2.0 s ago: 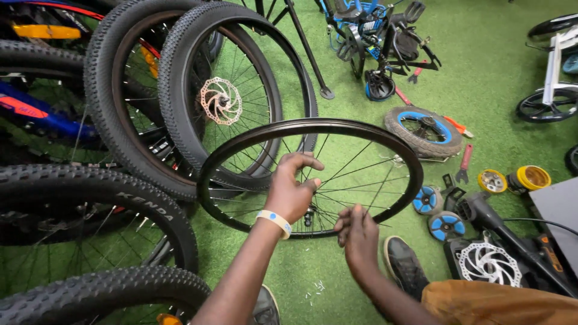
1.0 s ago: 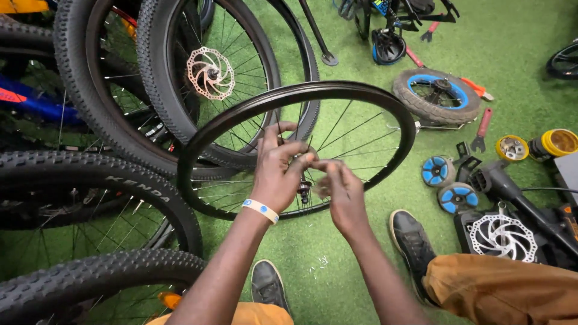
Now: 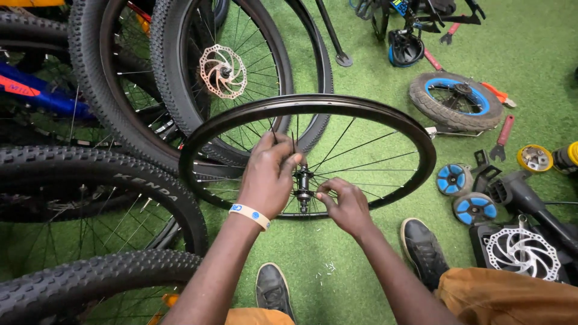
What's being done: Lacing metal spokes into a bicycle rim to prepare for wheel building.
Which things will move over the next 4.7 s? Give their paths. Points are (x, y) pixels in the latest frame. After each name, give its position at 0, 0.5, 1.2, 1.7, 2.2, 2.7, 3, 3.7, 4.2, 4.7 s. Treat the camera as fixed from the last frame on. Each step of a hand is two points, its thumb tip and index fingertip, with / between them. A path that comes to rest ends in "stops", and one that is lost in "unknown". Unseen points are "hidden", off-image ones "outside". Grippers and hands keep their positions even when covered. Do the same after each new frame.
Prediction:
black spoked bicycle rim: (307, 157) (295, 157) (291, 164) (289, 164) (300, 164) (302, 166) (299, 165) (302, 163) (307, 189) (306, 198)
loose black metal spoke: (354, 192) (380, 204) (382, 187) (351, 170) (308, 154) (302, 154) (454, 51) (405, 81) (459, 68) (452, 83)
left hand: (297, 155)/(301, 165) (284, 156)/(288, 165) (274, 159)/(277, 164) (288, 159)/(289, 165) (297, 166)/(304, 163) (305, 170)/(306, 166) (303, 172)/(306, 174) (311, 167)/(321, 181) (310, 164)/(316, 159) (319, 177)/(331, 178)
right hand: (320, 196)/(319, 193) (353, 203)/(356, 202) (379, 201)/(384, 197) (331, 168)/(334, 141) (295, 167)/(300, 149) (311, 153)/(321, 147) (405, 94)/(365, 109) (387, 89)/(375, 124) (421, 83)/(389, 122) (366, 117)/(351, 140)

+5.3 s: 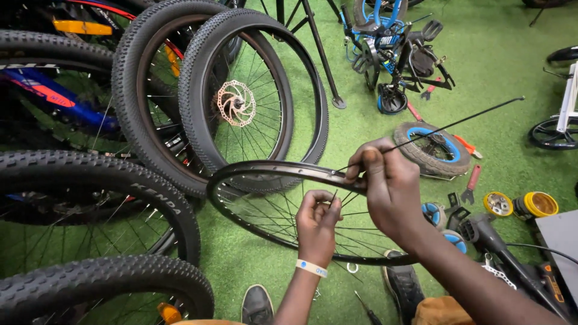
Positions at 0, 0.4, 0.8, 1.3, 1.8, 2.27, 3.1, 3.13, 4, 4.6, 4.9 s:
black spoked bicycle rim: (313, 213) (325, 207) (336, 208) stops
loose black metal spoke: (427, 135) (442, 123) (443, 122) (430, 117) (431, 108) (431, 110) (440, 114) stops
left hand: (339, 201)/(334, 200) (340, 200)/(336, 200) (337, 196)/(347, 197) (351, 191)/(351, 189) (352, 195)/(358, 184) (357, 195)/(362, 186) (359, 194)/(364, 186) (360, 194)/(364, 187) stops
right hand: (369, 151)/(355, 165) (389, 140)/(373, 155) (386, 145)/(374, 161) (380, 146)/(375, 165) (383, 139)/(379, 164) (386, 138)/(382, 163) (388, 147)/(381, 170) (389, 147)/(381, 169) (393, 141)/(385, 170) stops

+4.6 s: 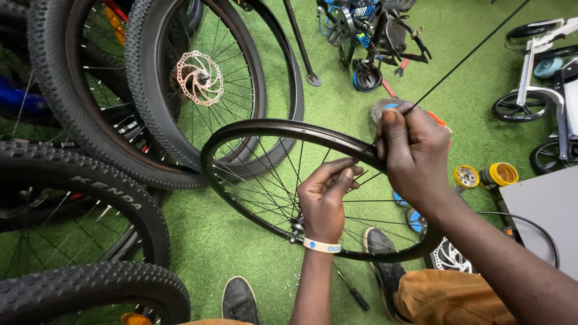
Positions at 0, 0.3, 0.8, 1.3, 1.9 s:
loose black metal spoke: (448, 73) (445, 73) (441, 72) (445, 72) (429, 58)
right hand: (391, 107)/(379, 142) (389, 106)/(378, 142) (372, 109)/(375, 138) (375, 113)/(386, 137) (372, 121)/(387, 139)

